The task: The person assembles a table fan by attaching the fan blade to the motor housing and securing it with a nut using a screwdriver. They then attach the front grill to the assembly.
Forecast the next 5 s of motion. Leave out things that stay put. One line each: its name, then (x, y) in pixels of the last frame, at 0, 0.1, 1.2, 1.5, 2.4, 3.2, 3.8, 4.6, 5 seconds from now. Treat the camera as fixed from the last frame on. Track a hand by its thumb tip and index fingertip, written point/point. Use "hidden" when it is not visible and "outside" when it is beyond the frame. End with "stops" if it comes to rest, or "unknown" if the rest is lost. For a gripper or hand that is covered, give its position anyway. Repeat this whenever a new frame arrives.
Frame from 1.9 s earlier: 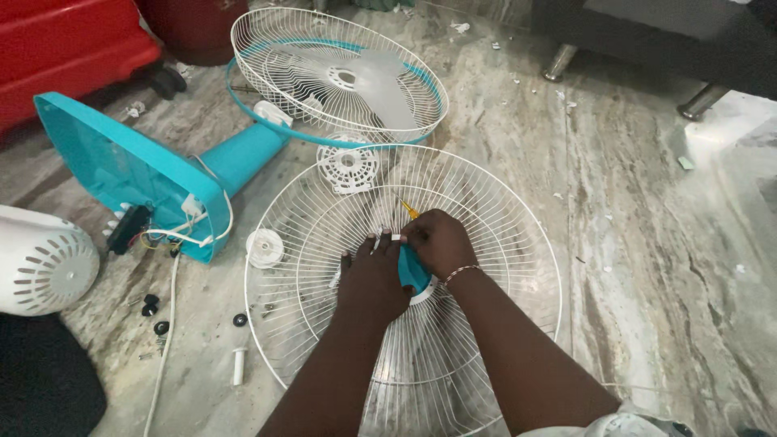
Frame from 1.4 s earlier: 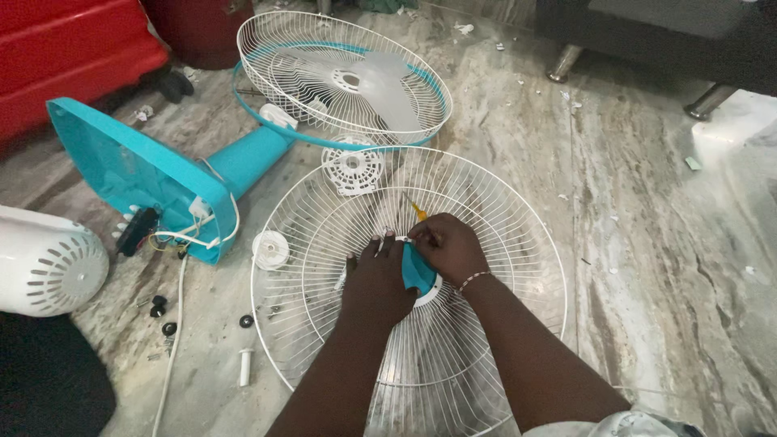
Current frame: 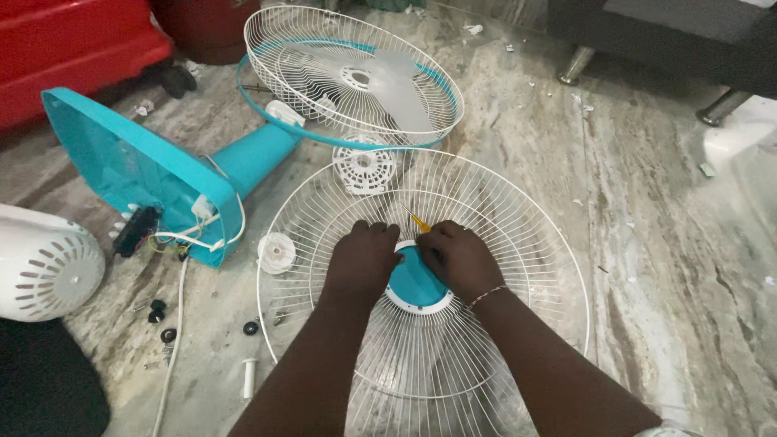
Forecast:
yellow-handled screwdriver: (424, 226) (425, 224) (441, 226) (446, 226) (480, 228) (473, 224) (426, 275) (415, 278) (406, 281)
left hand: (400, 263)/(392, 243) (401, 245)/(400, 243) (401, 262)/(404, 244) (403, 254)/(408, 244) (419, 247)/(420, 246) (389, 247)/(383, 247) (390, 270)/(382, 268) (391, 274)/(384, 270) (385, 265)/(383, 262)
right hand: (424, 255)/(421, 242) (425, 251)/(420, 238) (438, 241)/(430, 226) (440, 243)/(434, 220) (483, 214)/(474, 223) (462, 232)/(465, 236) (426, 286)/(419, 259) (420, 291)/(436, 274) (399, 293)/(420, 274)

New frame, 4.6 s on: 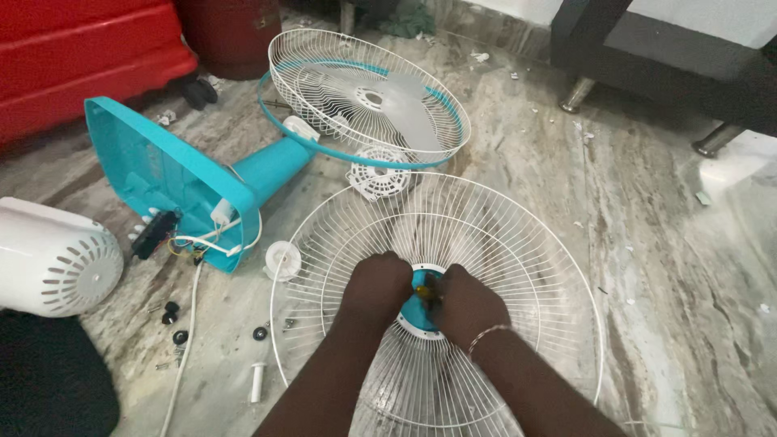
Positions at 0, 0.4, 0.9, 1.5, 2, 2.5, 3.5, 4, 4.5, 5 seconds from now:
white wire fan grill with teal center cap: (429, 301) (426, 292) (428, 294) (438, 296) (447, 290) (452, 273) (437, 304) (433, 305) (426, 302) (425, 302)
yellow-handled screwdriver: (425, 293) (416, 296) (496, 258) (481, 268) (464, 262) (473, 236) (465, 272) (480, 273) (467, 293) (465, 292)
left hand: (401, 288)/(395, 285) (396, 279)/(394, 276) (398, 279)/(388, 278) (404, 290)/(395, 287) (420, 273)/(419, 273) (419, 272)/(420, 247) (406, 288)/(407, 282) (400, 276)/(401, 255) (390, 262)/(391, 259) (405, 257)/(407, 259)
right hand: (430, 306)/(446, 290) (410, 306)/(430, 289) (476, 280)/(459, 267) (475, 277)/(474, 262) (468, 279)/(470, 259) (482, 272)/(486, 250) (461, 302)/(471, 274) (459, 304)/(477, 287) (450, 317)/(475, 297) (449, 323)/(479, 303)

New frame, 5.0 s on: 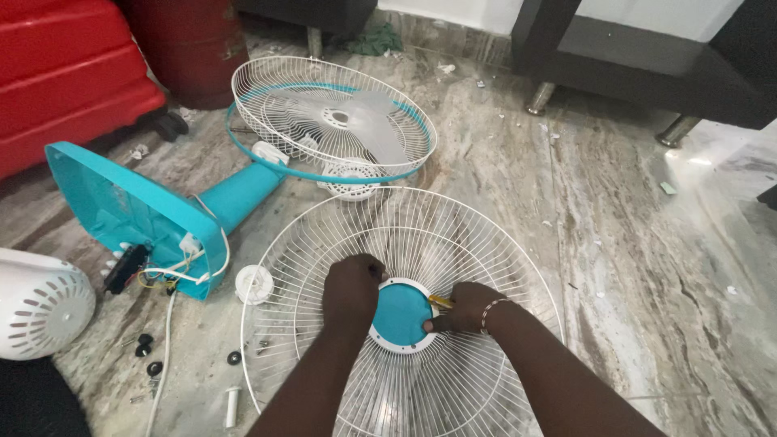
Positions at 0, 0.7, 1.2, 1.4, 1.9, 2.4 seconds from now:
left hand: (377, 272)/(380, 274) (385, 272)/(387, 275) (391, 284)/(380, 285) (390, 280)/(382, 284) (391, 288)/(371, 289) (390, 283)/(384, 284)

